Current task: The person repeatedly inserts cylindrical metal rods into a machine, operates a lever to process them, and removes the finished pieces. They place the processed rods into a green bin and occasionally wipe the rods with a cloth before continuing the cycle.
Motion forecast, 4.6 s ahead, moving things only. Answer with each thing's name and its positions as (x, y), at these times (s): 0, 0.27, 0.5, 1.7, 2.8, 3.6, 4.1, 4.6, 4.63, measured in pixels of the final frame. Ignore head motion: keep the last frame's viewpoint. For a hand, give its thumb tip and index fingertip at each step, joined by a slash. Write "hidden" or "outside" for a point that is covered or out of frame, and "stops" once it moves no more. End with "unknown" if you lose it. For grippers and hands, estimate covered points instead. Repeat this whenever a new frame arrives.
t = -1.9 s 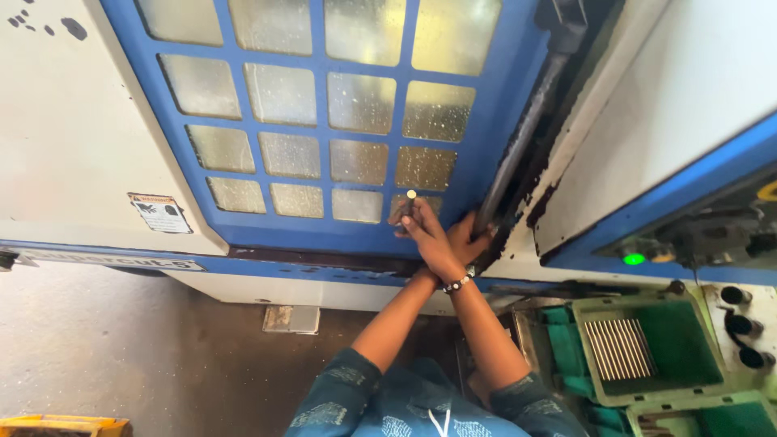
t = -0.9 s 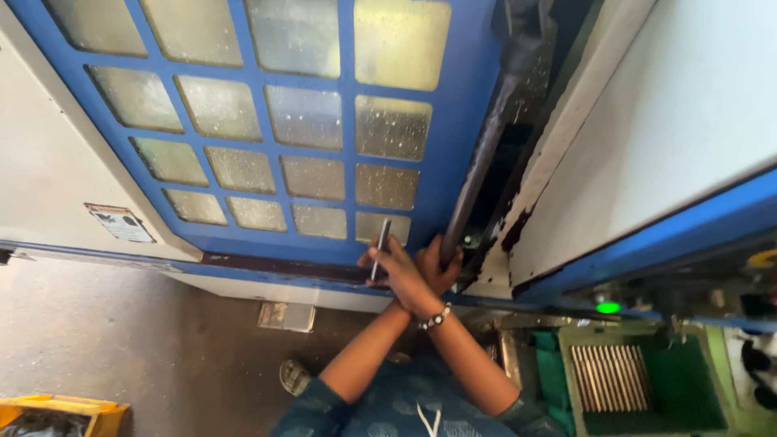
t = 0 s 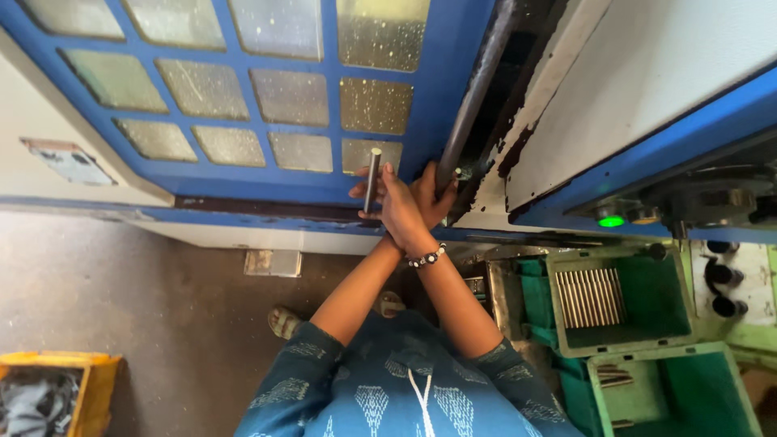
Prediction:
blue sliding door with windows: (261, 61) (267, 73) (265, 75) (271, 72) (263, 68) (270, 80) stops
left hand: (453, 184)/(441, 174) (450, 177)/(438, 171) (445, 180)/(434, 170) (437, 177)/(421, 164) (449, 183)/(438, 173) stops
right hand: (389, 166)/(360, 176) (388, 170)/(355, 192) (393, 169)/(354, 193) (393, 164)/(361, 180) (367, 179)/(346, 190) (373, 177)/(352, 188) (364, 186)/(359, 177) stops

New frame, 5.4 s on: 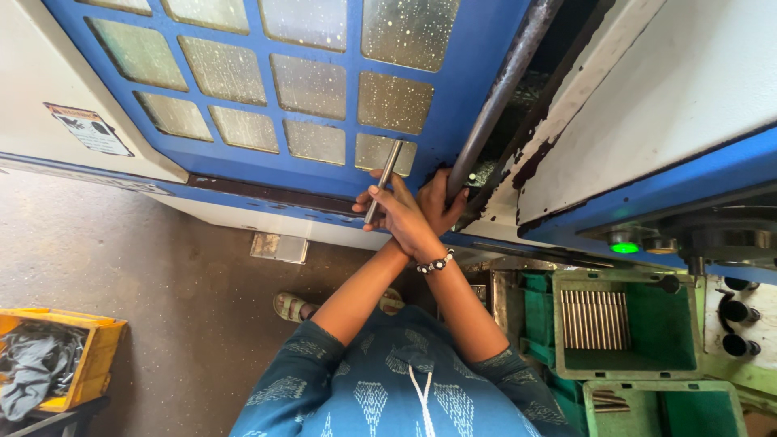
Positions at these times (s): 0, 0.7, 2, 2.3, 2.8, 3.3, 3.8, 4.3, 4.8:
plain steel rod: (382, 182) (382, 183) (379, 183) (379, 183) (379, 184) (379, 183) (383, 189) (387, 184) (400, 181)
blue sliding door with windows: (289, 67) (288, 68) (288, 68) (289, 69) (288, 70) (289, 71) (299, 97) (316, 101) (330, 127)
left hand: (463, 191)/(455, 176) (464, 192)/(456, 177) (462, 192)/(455, 177) (462, 193)/(455, 178) (462, 192)/(456, 179) (462, 193)/(454, 179) (467, 194)/(459, 179) (486, 212)/(471, 181) (438, 198)/(399, 190)
right hand: (374, 187)/(371, 175) (374, 189)/(371, 176) (370, 190)/(367, 176) (371, 190)/(368, 175) (370, 190)/(367, 176) (370, 190)/(367, 176) (376, 198)/(373, 185) (402, 172)/(377, 180) (416, 163)/(388, 171)

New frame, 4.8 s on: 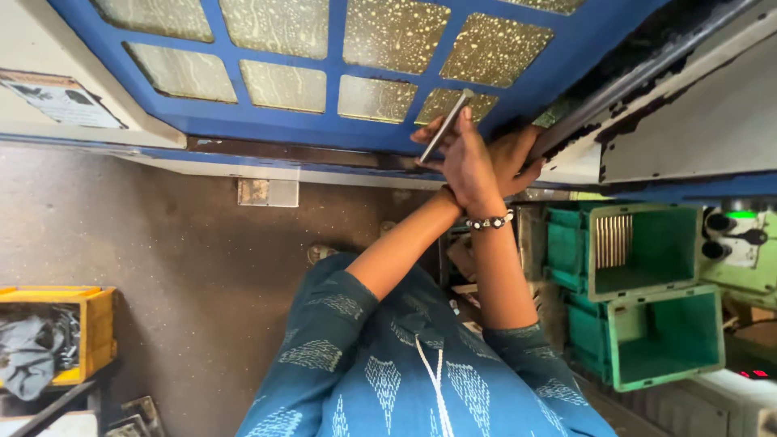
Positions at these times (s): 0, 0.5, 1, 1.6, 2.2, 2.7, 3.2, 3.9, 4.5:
plain steel rod: (444, 127) (447, 122) (452, 127) (442, 132) (394, 101) (338, 48) (339, 53) hidden hidden
blue sliding door with windows: (334, 55) (332, 46) (325, 51) (308, 32) outside outside outside (197, 15) (189, 21)
left hand: (461, 135)/(421, 129) (534, 157)/(509, 133) (460, 121)/(434, 118) (469, 134)/(444, 114) (332, 122)/(320, 118) (287, 134)/(278, 132) (291, 140)/(284, 142) (291, 148)/(289, 153) (297, 170)/(289, 169)
right hand: (466, 106)/(428, 115) (476, 108)/(439, 113) (491, 107)/(446, 122) (499, 114)/(445, 130) (397, 47)/(389, 61) outside outside/(349, 7) (312, 39)/(341, 6) (311, 61)/(341, 20)

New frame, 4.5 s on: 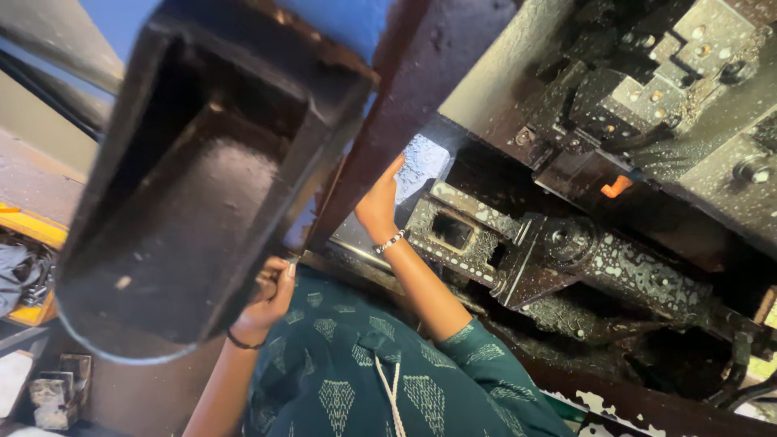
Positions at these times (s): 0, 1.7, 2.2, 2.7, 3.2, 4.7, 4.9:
steel rod with machined tip: hidden hidden outside outside outside (483, 436) (472, 432)
blue sliding door with windows: (243, 121) (353, 340) (484, 413) outside stops
left hand: (291, 268)/(283, 268) (314, 212)/(318, 199) (406, 278)/(414, 263) (440, 422)/(458, 408) outside outside/(483, 436) outside/(478, 431)
right hand: (349, 171)/(393, 145) outside outside outside outside outside outside

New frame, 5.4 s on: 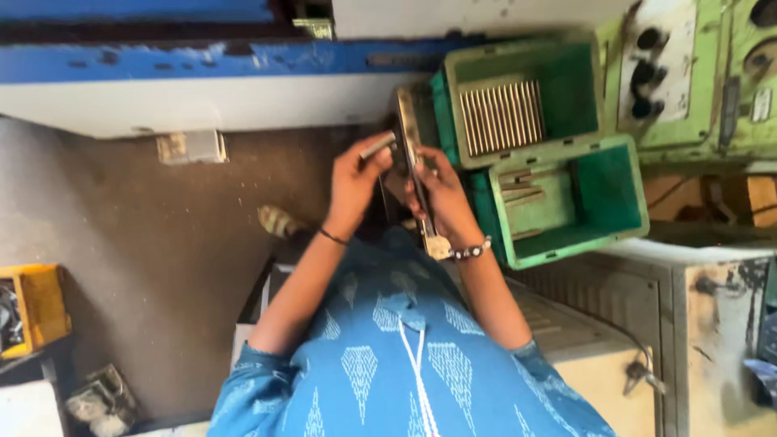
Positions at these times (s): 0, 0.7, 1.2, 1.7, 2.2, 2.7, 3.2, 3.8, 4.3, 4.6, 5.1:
steel rod with machined tip: (378, 147) (387, 164) (387, 204) (369, 199) (376, 202) (423, 195) (458, 192) (355, 174) (169, 164) (91, 239) outside
slim metal hand tool: (415, 185) (414, 205) (406, 235) (406, 205) (401, 231) (438, 236) hidden hidden hidden hidden hidden
left hand: (387, 157)/(388, 140) (391, 167)/(401, 146) (385, 200)/(406, 186) (370, 195)/(385, 178) (380, 199)/(399, 182) (423, 198)/(436, 181) (439, 197)/(450, 179) (334, 165)/(343, 149) (143, 184)/(144, 166) (111, 245)/(109, 231) (22, 331)/(26, 317)
right hand: (419, 167)/(414, 153) (408, 176)/(403, 168) (406, 185)/(403, 220) (411, 174)/(399, 199) (398, 189)/(384, 215) (450, 191)/(442, 211) (449, 176)/(452, 181) (351, 177)/(347, 179) (177, 173)/(165, 156) (52, 270)/(15, 265) outside

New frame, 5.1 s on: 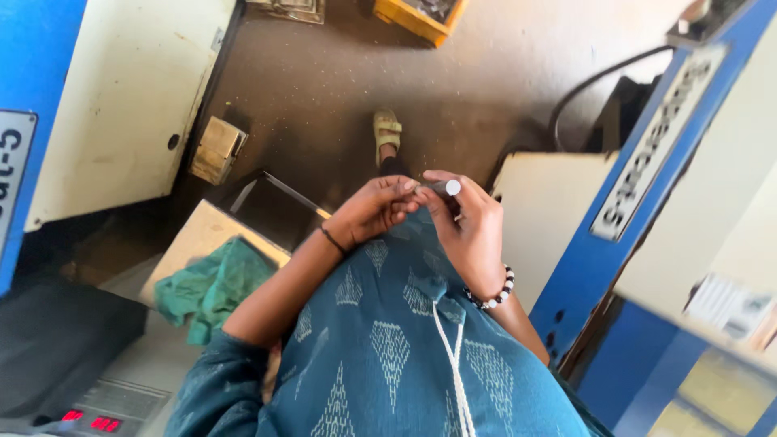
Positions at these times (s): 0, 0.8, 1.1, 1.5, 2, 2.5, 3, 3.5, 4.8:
steel rod with machined tip: (438, 188) outside outside outside outside outside outside outside outside
left hand: (406, 182)/(415, 190) (346, 12)/(363, 5) outside outside outside outside outside outside outside
right hand: (427, 191)/(431, 174) outside outside outside outside outside outside outside outside

